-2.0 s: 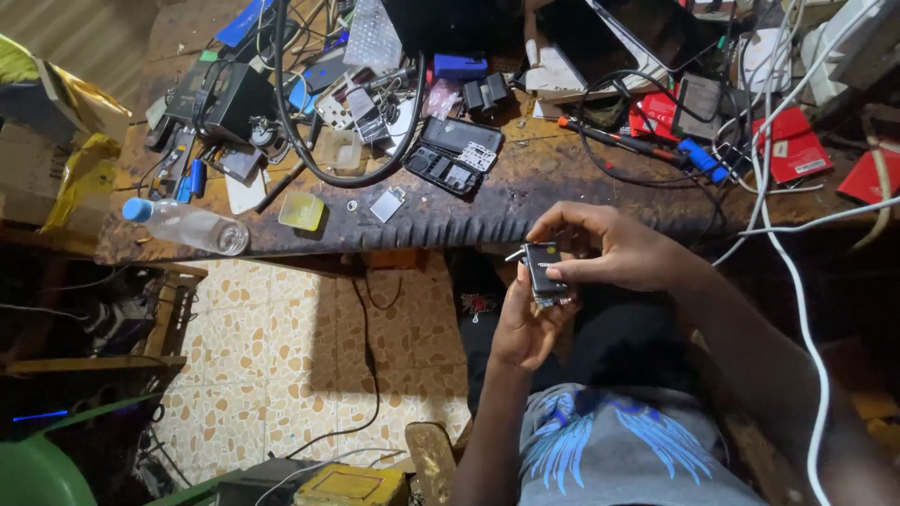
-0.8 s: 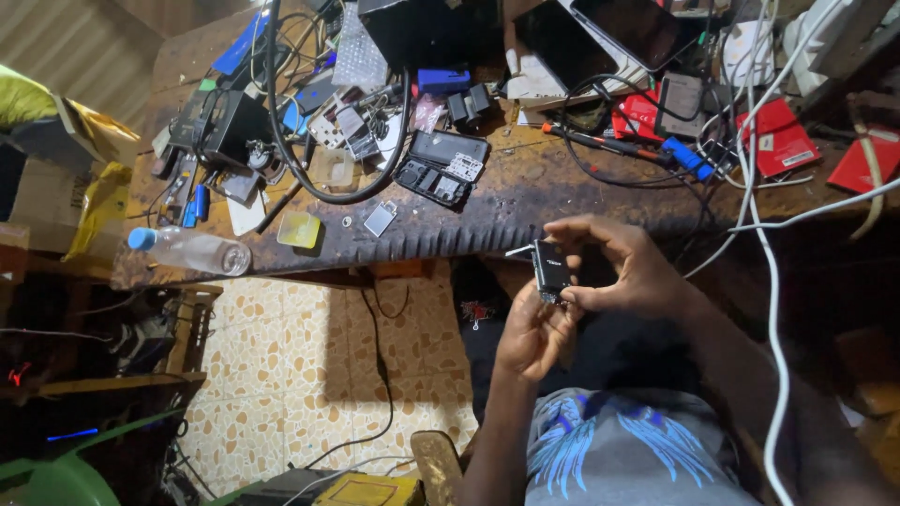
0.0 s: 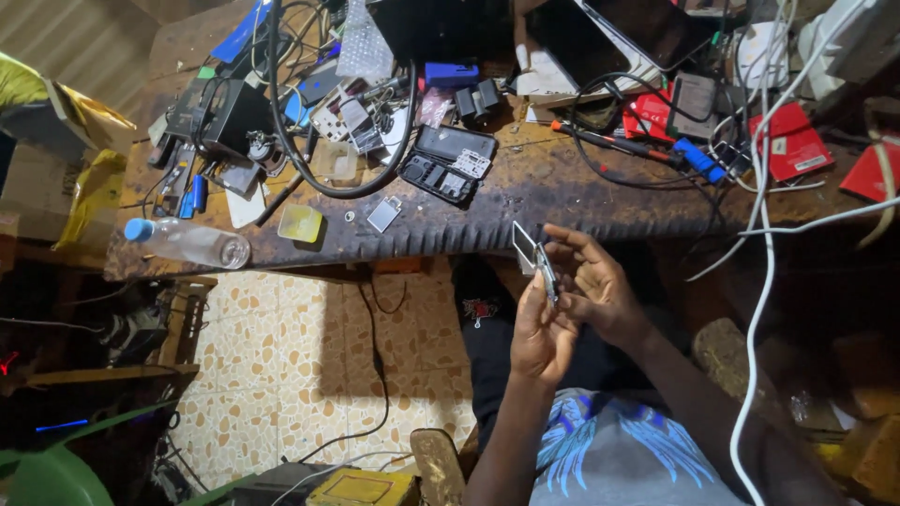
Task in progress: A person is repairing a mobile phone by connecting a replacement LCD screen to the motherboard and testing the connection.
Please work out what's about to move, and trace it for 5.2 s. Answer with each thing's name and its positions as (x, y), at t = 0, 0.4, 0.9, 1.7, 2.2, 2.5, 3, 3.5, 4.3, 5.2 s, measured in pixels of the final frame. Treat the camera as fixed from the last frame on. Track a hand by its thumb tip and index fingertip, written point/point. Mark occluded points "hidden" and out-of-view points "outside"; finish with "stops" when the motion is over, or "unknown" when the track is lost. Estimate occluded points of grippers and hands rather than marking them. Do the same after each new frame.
phone motherboard with LCD screen and battery: (539, 264) (490, 264) (453, 244) (459, 223) (459, 221) (458, 221) (459, 221) stops
white keypad dome sheet: (471, 164) (471, 164) (461, 152) (494, 208) (501, 206) (496, 208) (495, 206) (498, 208) (500, 212) (501, 222)
left hand: (544, 280)/(550, 281) (493, 275)/(499, 284) (463, 251)/(465, 267) (464, 226)/(465, 236) (465, 227)/(465, 237) (464, 226)/(465, 237) (463, 226)/(462, 236) (463, 227)/(462, 241) (462, 228)/(464, 243) (470, 235)/(468, 240)
right hand: (559, 301)/(550, 226) (516, 223)/(512, 201) (461, 167)/(460, 139) (485, 207)/(482, 199) (490, 204)/(487, 205) (483, 217)/(479, 210) (483, 220)/(481, 214) (485, 221)/(481, 218) (483, 221)/(481, 216) (488, 226)/(484, 221)

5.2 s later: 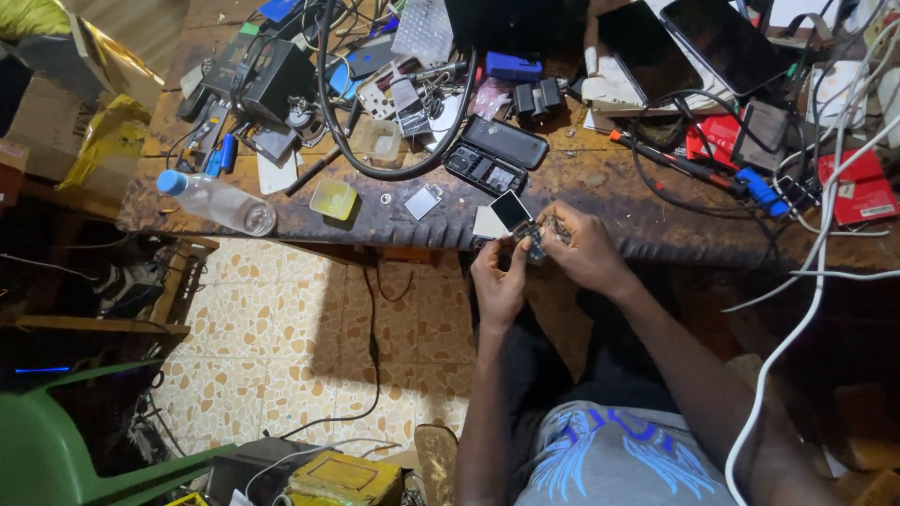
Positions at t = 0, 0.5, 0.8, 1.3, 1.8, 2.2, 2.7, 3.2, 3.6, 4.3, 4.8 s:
phone motherboard with LCD screen and battery: (520, 228) (522, 228) (522, 227) (522, 227) (522, 228) (522, 228) (523, 227) (520, 228) (513, 251) (530, 273) (551, 249)
white keypad dome sheet: (557, 231) (557, 231) (557, 230) (558, 231) (558, 231) (559, 231) (559, 230) (558, 229) (570, 258) (590, 282) (600, 265)
left hand: (526, 240)/(522, 244) (526, 239)/(523, 244) (527, 240)/(523, 246) (527, 240)/(523, 244) (528, 239)/(523, 246) (528, 240)/(524, 246) (529, 239)/(523, 244) (524, 240)/(522, 243) (512, 263)/(517, 259) (524, 284)/(540, 276) (545, 261)/(555, 269)
right hand: (544, 233)/(540, 227) (545, 234)/(541, 229) (543, 234)/(541, 229) (546, 232)/(541, 228) (544, 234)/(541, 228) (543, 234)/(541, 229) (547, 235)/(542, 229) (543, 232)/(536, 223) (545, 302)/(527, 227) (547, 321)/(542, 242) (566, 299)/(560, 235)

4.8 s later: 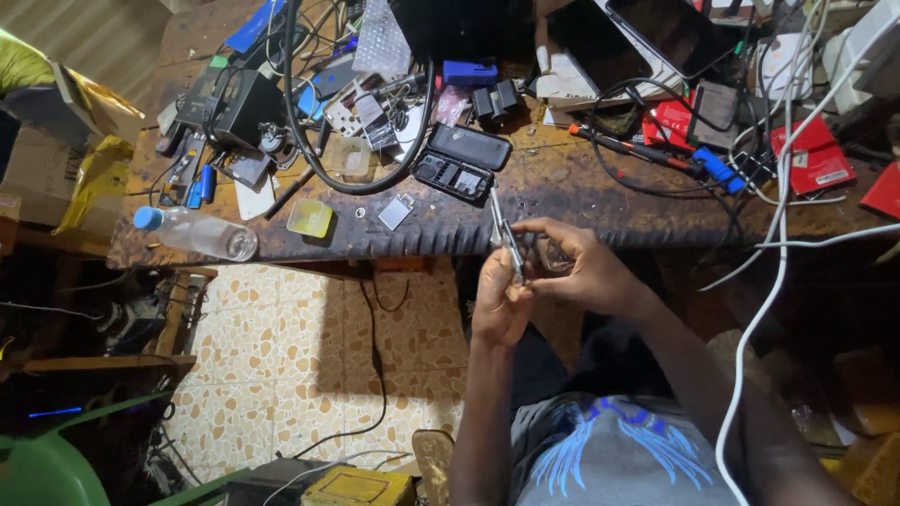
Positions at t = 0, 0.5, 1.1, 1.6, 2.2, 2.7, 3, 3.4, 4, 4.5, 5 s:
phone motherboard with LCD screen and battery: (508, 242) (512, 216) (512, 209) stops
white keypad dome sheet: (551, 253) (575, 216) (556, 212) stops
left hand: (507, 254)/(517, 262) (523, 227)/(519, 241) (518, 221)/(515, 235) (520, 221)/(516, 233) stops
right hand: (522, 289)/(510, 227) (555, 219)/(551, 218) (537, 215)/(535, 210) (533, 216)/(532, 211) (529, 219)/(526, 213) (528, 218)/(526, 210) (527, 218)/(524, 212) (530, 219)/(524, 212) (536, 217)/(530, 214) stops

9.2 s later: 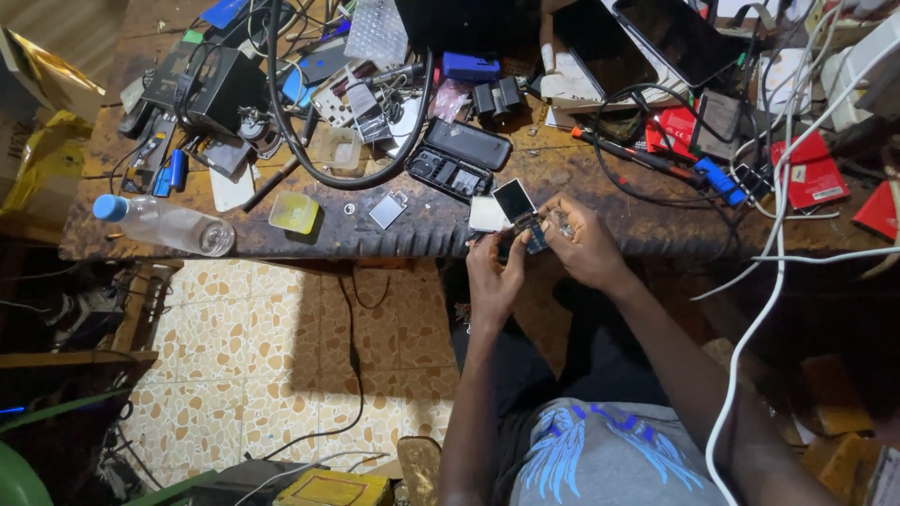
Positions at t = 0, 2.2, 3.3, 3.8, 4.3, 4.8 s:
phone motherboard with LCD screen and battery: (525, 219) (579, 360) (600, 293) (600, 298) (561, 282) (576, 277)
white keypad dome sheet: (561, 224) (588, 184) stops
left hand: (528, 229)/(524, 237) (629, 348)/(621, 360) (607, 310)/(607, 303) (601, 311)/(601, 311) (567, 294)/(564, 309) (576, 287)/(566, 303)
right hand: (545, 227)/(537, 218) (730, 341)/(676, 341) (676, 306)/(671, 286) (620, 311)/(615, 270) (659, 225)/(643, 194) (608, 292)/(615, 255)

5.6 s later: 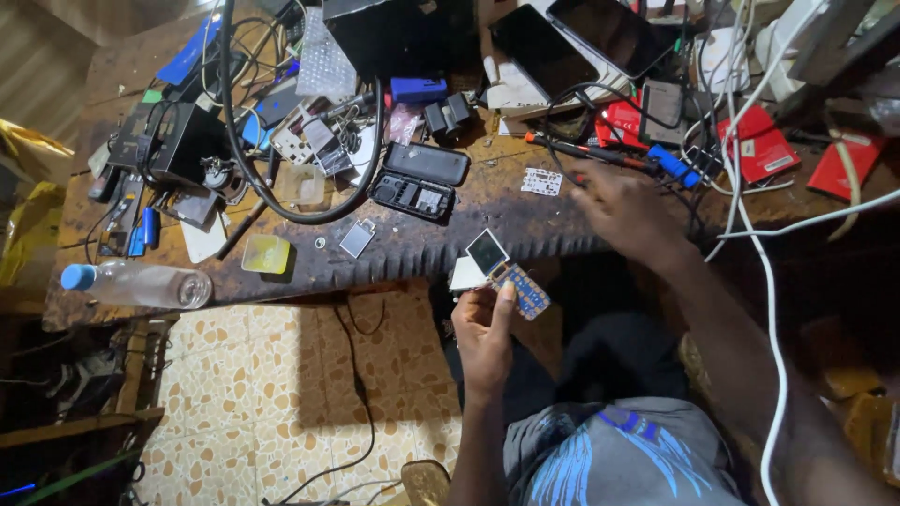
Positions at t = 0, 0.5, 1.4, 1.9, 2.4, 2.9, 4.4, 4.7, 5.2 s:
phone motherboard with LCD screen and battery: (505, 274) (487, 271) (499, 257) (491, 238) (487, 228) stops
white keypad dome sheet: (541, 181) (540, 185) (568, 215) (553, 225) (532, 218) (532, 219) (526, 222) stops
left hand: (512, 284)/(512, 297) (495, 281)/(492, 296) (508, 264)/(507, 283) (499, 246)/(498, 256) (496, 235)/(492, 254) stops
right hand: (577, 191)/(575, 175) (537, 195)/(545, 178) (575, 236)/(566, 211) (541, 228)/(536, 229) (518, 222)/(516, 223) (513, 229)/(512, 229) (508, 239)/(508, 235) stops

